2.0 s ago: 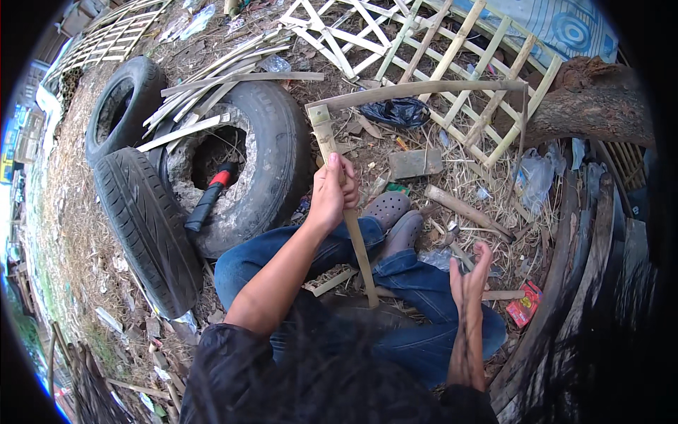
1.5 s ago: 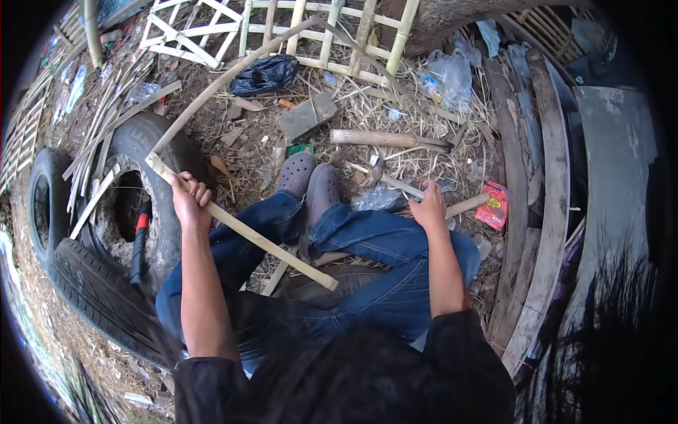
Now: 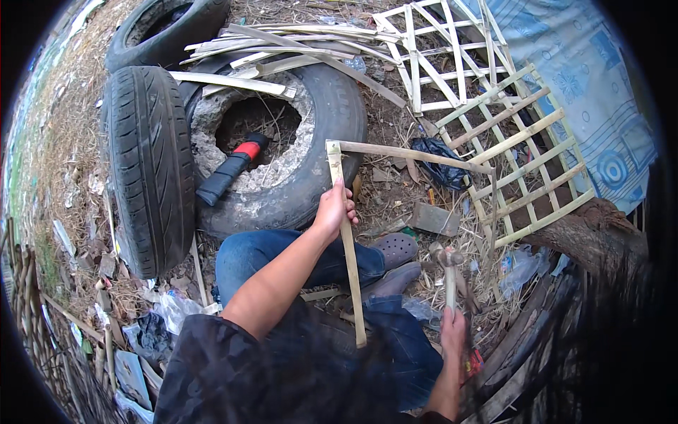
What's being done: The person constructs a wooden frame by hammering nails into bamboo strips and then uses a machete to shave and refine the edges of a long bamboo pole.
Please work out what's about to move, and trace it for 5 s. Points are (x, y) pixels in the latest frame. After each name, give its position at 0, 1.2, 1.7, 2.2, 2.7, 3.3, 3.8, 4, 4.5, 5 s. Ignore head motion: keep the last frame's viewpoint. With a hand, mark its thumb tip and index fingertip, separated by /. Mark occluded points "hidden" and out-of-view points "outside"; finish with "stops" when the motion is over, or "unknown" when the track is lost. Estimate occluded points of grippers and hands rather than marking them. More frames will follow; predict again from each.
hammer with pale wooden handle: (450, 288) (357, 151) (362, 156) (350, 153) (346, 163) (361, 147) (375, 171) (383, 174) (367, 161) (384, 152)
left hand: (338, 177)/(348, 194) (345, 185)/(352, 198) (344, 182)/(351, 195) (342, 180)/(349, 194) (343, 182)/(349, 197) (337, 183)/(343, 198) (350, 184)/(356, 201) stops
right hand: (447, 307)/(445, 316) (387, 183)/(387, 202) (390, 179)/(393, 198) (382, 180)/(388, 197) (381, 188)/(383, 207) (386, 174)/(387, 194) (403, 205)/(399, 225) (408, 208)/(402, 227) (396, 189)/(394, 208) (398, 183)/(398, 200)

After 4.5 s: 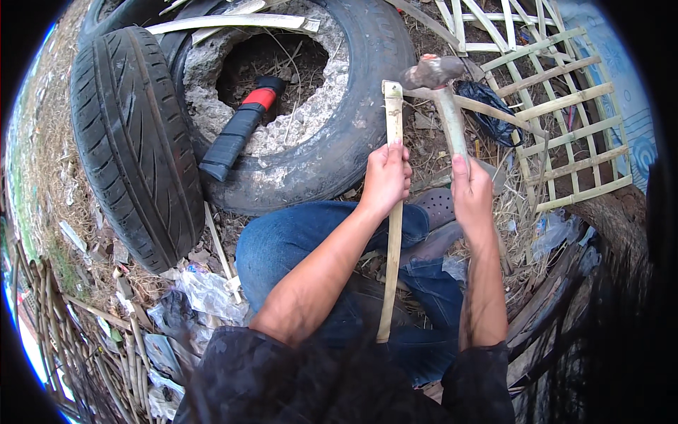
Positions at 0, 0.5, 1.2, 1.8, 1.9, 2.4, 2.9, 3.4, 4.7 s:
three-sided bamboo frame: (479, 106) (476, 106) (473, 107) (477, 110) (476, 109) (471, 108) (476, 108) (480, 111) (646, 265)
hammer with pale wooden handle: (453, 127) (477, 120) (481, 119) (481, 126) (487, 125) (455, 125) (462, 126) (472, 133) (544, 313)
right hand: (462, 153)/(455, 173) (465, 146)/(460, 163) (474, 133)/(460, 157) (476, 138)/(468, 165) (470, 138)/(463, 165) (442, 132)/(439, 158) (453, 136)/(451, 155) (455, 127)/(452, 149) (513, 296)/(502, 296)

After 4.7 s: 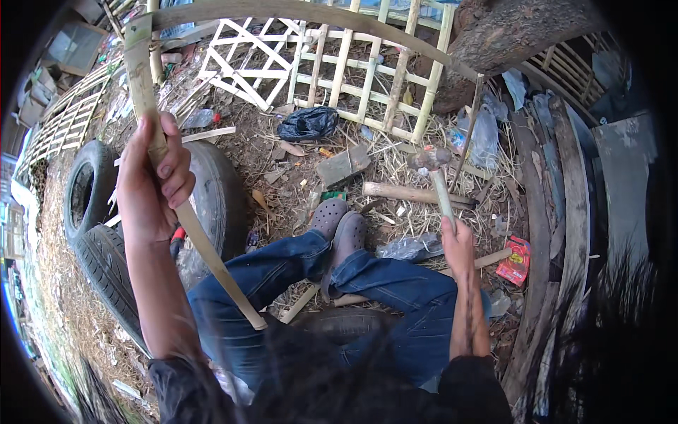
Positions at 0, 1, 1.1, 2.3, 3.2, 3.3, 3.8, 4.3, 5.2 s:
three-sided bamboo frame: (334, 15) (411, 11) (398, 18) (273, 144) (341, 53) (341, 72) (322, 111) (350, 84) (352, 70)
hammer with pale wooden handle: (443, 197) (435, 196) (433, 197) (419, 254) stops
right hand: (443, 220)/(442, 231) (422, 216)/(426, 221) (422, 219)/(426, 222) (442, 183)/(456, 177) (470, 187)/(464, 201) (455, 193)/(450, 207) (423, 199)/(422, 210) (442, 197)/(433, 210) (434, 199)/(424, 212)

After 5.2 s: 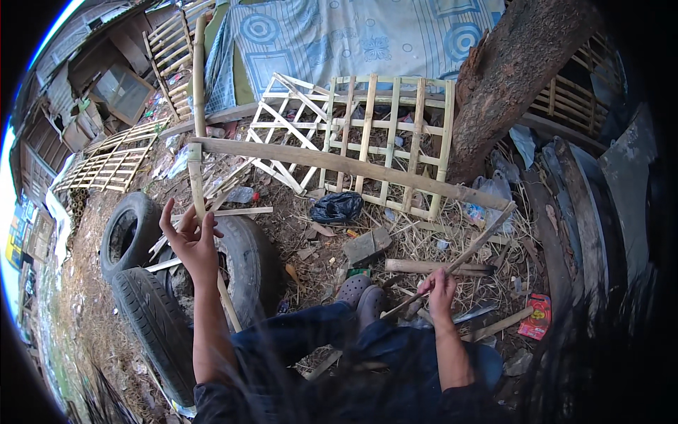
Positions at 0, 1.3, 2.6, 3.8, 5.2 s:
three-sided bamboo frame: (358, 167) (361, 161) (392, 161) (363, 224) (364, 236)
left hand: (210, 214)/(175, 199) (219, 216)/(184, 198) (207, 216)/(177, 197) (301, 264)/(290, 249) (272, 316)/(271, 288)
right hand: (441, 269)/(433, 282) (446, 268)/(435, 279) (475, 261)/(468, 268) (446, 282)/(451, 283) (439, 293)/(448, 287)

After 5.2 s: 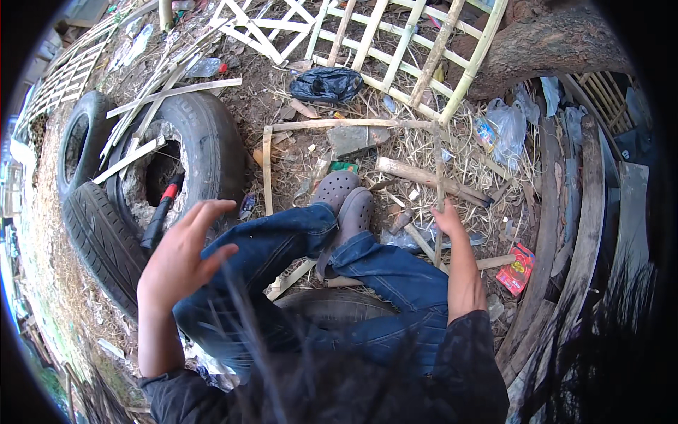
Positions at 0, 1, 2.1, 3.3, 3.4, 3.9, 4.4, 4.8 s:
three-sided bamboo frame: (353, 123) (402, 76) (475, 51) (620, 321) (606, 315) (567, 322) (565, 311) (565, 311)
left hand: (232, 245)/(231, 202) (232, 259)/(227, 224) (405, 74)/(420, 49) outside outside (233, 85)/(228, 47) (199, 218)/(183, 178) (160, 293)/(139, 274)
right hand: (430, 209)/(439, 204) (493, 196)/(491, 200) (629, 274)/(619, 281) (580, 396)/(573, 394) (567, 385)/(559, 384) (496, 356)/(491, 356) (486, 309)/(489, 313) (443, 160)/(445, 154)

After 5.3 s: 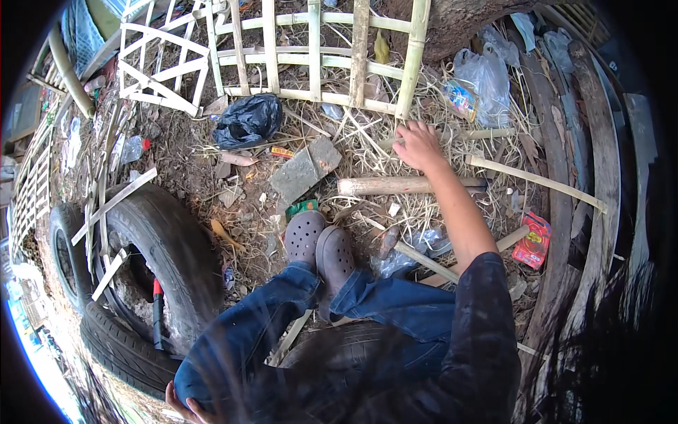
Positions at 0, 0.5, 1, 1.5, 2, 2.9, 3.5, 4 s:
wide flat bamboo strip: (447, 137) (456, 192) (299, 288) (260, 241) (314, 238) (253, 235) (160, 288) (200, 297)
left hand: (184, 386)/(165, 378) (200, 391)/(175, 388) (285, 375)/(322, 371) (260, 335)/(262, 335) (288, 327)/(279, 320) (273, 325)/(274, 319) (231, 335)/(226, 315) (275, 329)/(268, 311)
right hand: (399, 146)/(400, 134) (441, 233)/(431, 222) (299, 406)/(281, 411) (303, 360)/(311, 333) (281, 333)/(283, 311) (299, 375)/(292, 376) (459, 280)/(470, 257) (430, 254)/(440, 248)

